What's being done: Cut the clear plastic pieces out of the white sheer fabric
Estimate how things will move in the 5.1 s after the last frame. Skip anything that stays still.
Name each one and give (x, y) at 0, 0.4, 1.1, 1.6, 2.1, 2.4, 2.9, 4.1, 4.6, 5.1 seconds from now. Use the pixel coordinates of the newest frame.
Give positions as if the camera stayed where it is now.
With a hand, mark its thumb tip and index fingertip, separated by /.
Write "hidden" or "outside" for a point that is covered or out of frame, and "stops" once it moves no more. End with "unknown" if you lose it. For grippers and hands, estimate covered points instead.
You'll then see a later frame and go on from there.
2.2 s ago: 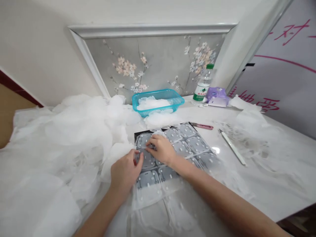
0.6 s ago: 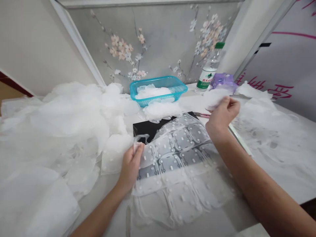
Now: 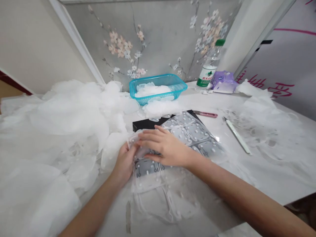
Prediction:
white sheer fabric sheet with plastic pieces: (178, 168) (176, 167) (176, 167) (178, 169) (176, 164) (177, 166) (175, 169) (178, 171) (175, 173) (171, 176)
small white fabric piece: hidden hidden hidden (194, 107) (207, 93) hidden hidden hidden hidden hidden
left hand: (143, 139)/(142, 136) (146, 142)/(148, 143) (148, 146)/(149, 151) (152, 154)/(150, 162) (153, 165)/(163, 159) (151, 171)/(154, 147) (152, 145)/(151, 148) (145, 158)/(148, 160) (145, 156)/(146, 147) (159, 155)/(156, 152)
right hand: (148, 149)/(139, 138) (150, 142)/(143, 136) (150, 143)/(145, 144) (201, 100)/(194, 106) (198, 97)/(199, 87) (158, 133)/(152, 125) (152, 145)/(151, 147) (231, 90)/(223, 93) (162, 145)/(155, 139) (167, 143)/(159, 139)

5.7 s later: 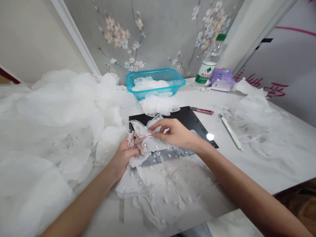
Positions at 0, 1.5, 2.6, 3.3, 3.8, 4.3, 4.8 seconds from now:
white sheer fabric sheet with plastic pieces: (164, 172) (161, 180) (160, 181) (158, 180) (163, 174) (158, 175) (154, 176)
small white fabric piece: hidden (140, 134) (146, 137) (166, 124) (197, 102) hidden hidden
left hand: (143, 154)/(144, 137) (142, 136)/(139, 153) (137, 135)/(135, 152) (133, 145)/(135, 152) (140, 140)/(137, 149) (147, 145)/(127, 153) (143, 137)/(148, 142)
right hand: (153, 134)/(149, 132) (142, 149)/(140, 130) (146, 134)/(161, 142) (168, 115)/(168, 120) (193, 102)/(193, 98) (154, 131)/(149, 121) (157, 123)/(157, 119)

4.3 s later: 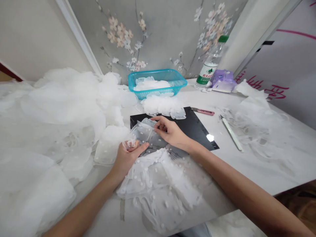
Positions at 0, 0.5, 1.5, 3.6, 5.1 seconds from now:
white sheer fabric sheet with plastic pieces: (159, 174) (155, 174) (156, 179) hidden (158, 165)
left hand: (148, 144)/(129, 152) (145, 137)/(149, 142) (149, 142)/(144, 139) unknown
right hand: (155, 130)/(151, 120) (159, 122)/(159, 119) (150, 141)/(142, 136) (216, 97)/(215, 102) (170, 115)/(171, 115)

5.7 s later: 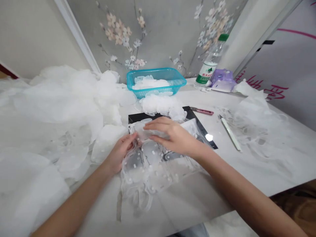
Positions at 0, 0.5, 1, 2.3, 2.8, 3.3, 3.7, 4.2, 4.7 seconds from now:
white sheer fabric sheet with plastic pieces: (158, 161) (159, 162) (164, 160) (170, 148) (166, 150) (170, 147) (172, 145) (171, 147) (169, 149)
small white fabric piece: hidden hidden hidden hidden (140, 133) (145, 132) (146, 130) (168, 117) (223, 89)
left hand: (140, 135)/(141, 140) (149, 146)/(147, 145) (145, 153)/(139, 155) (148, 147)/(149, 135) (132, 129)/(135, 127) (144, 138)/(144, 138) (144, 139)/(142, 133) (143, 141)/(140, 145) (134, 143)/(137, 144)

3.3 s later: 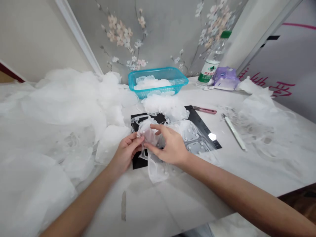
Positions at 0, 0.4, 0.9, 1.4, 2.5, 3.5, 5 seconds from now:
white sheer fabric sheet with plastic pieces: (173, 146) (175, 144) (174, 146) (172, 149) (167, 146) (161, 146) (158, 147)
small white fabric piece: (148, 132) (149, 130) (170, 117) (227, 87) hidden hidden hidden
left hand: (146, 138)/(147, 138) (147, 138)/(145, 133) (146, 141)/(143, 145) (137, 143)/(140, 144) (149, 141)/(149, 140) (154, 156)/(141, 149) (141, 150)/(138, 149)
right hand: (146, 143)/(149, 129) (148, 142)/(147, 132) (178, 109)/(174, 113) (185, 111)/(185, 108) (150, 144)/(144, 138) (165, 125)/(163, 127) (193, 101)/(185, 100)

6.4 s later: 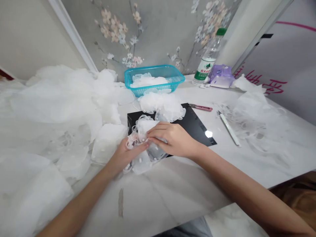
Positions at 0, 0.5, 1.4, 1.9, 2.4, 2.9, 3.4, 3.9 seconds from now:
white sheer fabric sheet with plastic pieces: (146, 146) (149, 142) (150, 151) (148, 149) (145, 149) (148, 147) (155, 145) (151, 158)
small white fabric piece: (147, 128) (158, 123) hidden hidden hidden hidden hidden hidden
small white fabric piece: hidden hidden hidden (146, 130) (142, 131) (175, 117) (201, 105) (248, 89)
left hand: (150, 143)/(148, 141) (152, 150)/(148, 150) (132, 152)/(133, 154) (144, 140)/(143, 137) (143, 136)/(138, 146) (146, 141)/(147, 141) (149, 142)/(151, 141) (149, 149)/(152, 145)
right hand: (152, 139)/(147, 140) (169, 114)/(167, 117) (156, 124)/(160, 126) (151, 131)/(151, 124) (145, 140)/(141, 127) (156, 127)/(151, 129) (212, 95)/(206, 99) (256, 98)/(253, 96)

